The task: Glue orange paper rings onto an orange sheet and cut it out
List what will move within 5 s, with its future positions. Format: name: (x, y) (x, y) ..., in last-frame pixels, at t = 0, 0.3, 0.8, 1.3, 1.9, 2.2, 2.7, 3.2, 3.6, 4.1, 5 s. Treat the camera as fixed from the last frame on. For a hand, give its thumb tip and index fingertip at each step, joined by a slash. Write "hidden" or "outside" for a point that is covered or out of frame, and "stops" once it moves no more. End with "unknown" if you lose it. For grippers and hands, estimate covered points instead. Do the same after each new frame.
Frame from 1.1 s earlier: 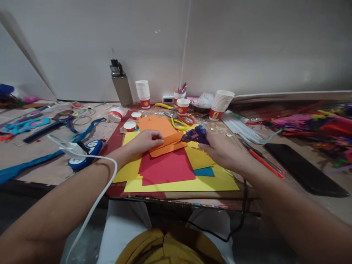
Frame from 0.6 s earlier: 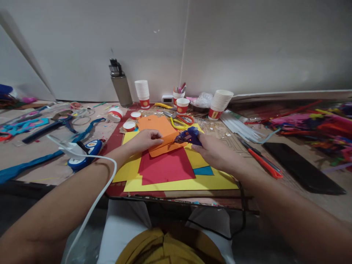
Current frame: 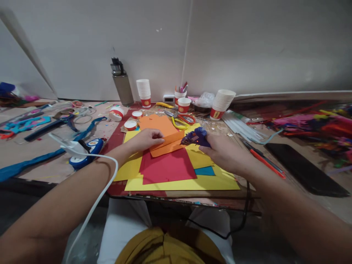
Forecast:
blue hot glue gun: (196, 137) (183, 141) (171, 142) (180, 142) (180, 140) (200, 134) (200, 134) (180, 143) (181, 143) (169, 146) (199, 133)
right hand: (197, 146)/(200, 146) (184, 150)/(184, 147) (175, 151)/(175, 149) (182, 150)/(182, 148) (184, 148)/(184, 143) (202, 142)/(203, 138) (202, 142)/(205, 140) (181, 151)/(181, 148) (181, 151)/(182, 149) (173, 156)/(174, 152) (203, 142)/(205, 140)

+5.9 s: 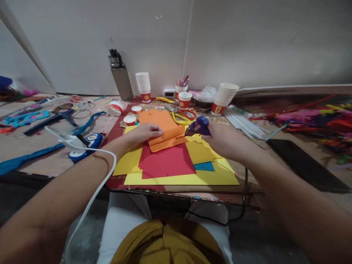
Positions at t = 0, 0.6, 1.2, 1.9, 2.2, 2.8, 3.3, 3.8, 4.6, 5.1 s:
blue hot glue gun: (199, 127) (183, 135) (169, 139) (170, 141) (173, 141) (196, 132) (191, 132) (197, 129) (196, 130) (200, 128)
right hand: (202, 136)/(205, 132) (186, 143)/(187, 140) (173, 148)/(172, 145) (172, 150)/(173, 147) (174, 151)/(175, 146) (199, 141)/(201, 138) (193, 141)/(195, 138) (199, 137)/(201, 134) (199, 138)/(201, 136) (203, 137)/(206, 134)

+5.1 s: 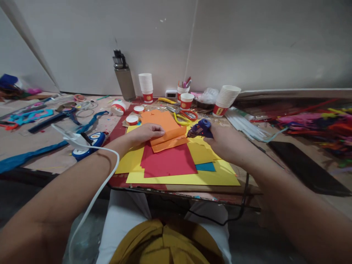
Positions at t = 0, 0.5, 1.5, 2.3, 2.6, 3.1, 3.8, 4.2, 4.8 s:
blue hot glue gun: (201, 129) (182, 135) (173, 141) (185, 133) (189, 134) (197, 131) (199, 128) (199, 129) (216, 120)
right hand: (204, 138)/(208, 135) (186, 144)/(186, 140) (176, 150)/(178, 147) (189, 141)/(190, 138) (192, 142)/(192, 140) (201, 140)/(203, 138) (203, 138)/(206, 135) (203, 138)/(205, 135) (213, 129)/(216, 130)

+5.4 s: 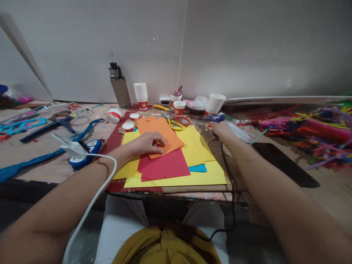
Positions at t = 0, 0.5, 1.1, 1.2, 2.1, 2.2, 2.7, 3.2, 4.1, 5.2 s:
blue hot glue gun: (216, 118) (211, 123) (214, 129) stops
orange paper sheet: (159, 136) (159, 138) (160, 137) (160, 138) (158, 140) (158, 138) (158, 137) (160, 137) (161, 134) (169, 121)
left hand: (165, 152)/(165, 147) (167, 153)/(171, 141) (164, 156)/(173, 151) (165, 155)/(171, 154) (158, 161)/(163, 137) (160, 157)/(165, 138) (158, 143)/(161, 133) (154, 133)/(149, 121) (150, 121)/(149, 119) (163, 130)/(160, 125)
right hand: (210, 123)/(209, 128) (203, 124)/(204, 123) (216, 135)/(212, 137) unknown

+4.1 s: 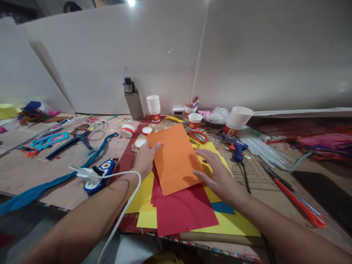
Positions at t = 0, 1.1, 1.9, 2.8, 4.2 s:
orange paper sheet: (174, 157) (185, 146) (190, 145) (195, 145) (182, 138)
left hand: (163, 144)/(161, 139) (177, 156)/(173, 148) (178, 156)/(176, 158) unknown
right hand: (194, 171)/(193, 154) (202, 159)/(198, 159) (214, 151)/(208, 149) (213, 159)/(206, 150) (220, 143)/(215, 155)

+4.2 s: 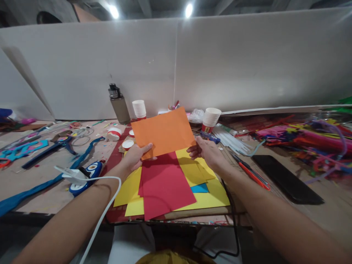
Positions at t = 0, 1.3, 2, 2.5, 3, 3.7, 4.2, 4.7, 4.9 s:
orange paper sheet: (164, 133) (167, 153) (170, 151) (173, 167) stops
cut-off paper cup bottom: (128, 145) (128, 145) (128, 145) (128, 145) (128, 144) (163, 156) (174, 155) (189, 156) (189, 155)
orange paper ring: hidden hidden hidden hidden hidden (162, 153) (161, 154) (163, 158) (162, 160)
left hand: (153, 145)/(152, 138) (156, 148)/(155, 147) (157, 155)/(156, 155) (153, 150)/(144, 163) (135, 144)/(133, 138) (161, 147)/(164, 153) (162, 148)/(162, 151) (168, 167)/(167, 156) (168, 168)/(170, 158)
right hand: (194, 136)/(192, 147) (191, 152)/(185, 152) (186, 154)/(187, 143) (170, 185)/(166, 164) (169, 185)/(166, 164) (170, 155)/(169, 148) (178, 151)/(176, 152) (192, 151)/(192, 151) (184, 156)/(186, 146)

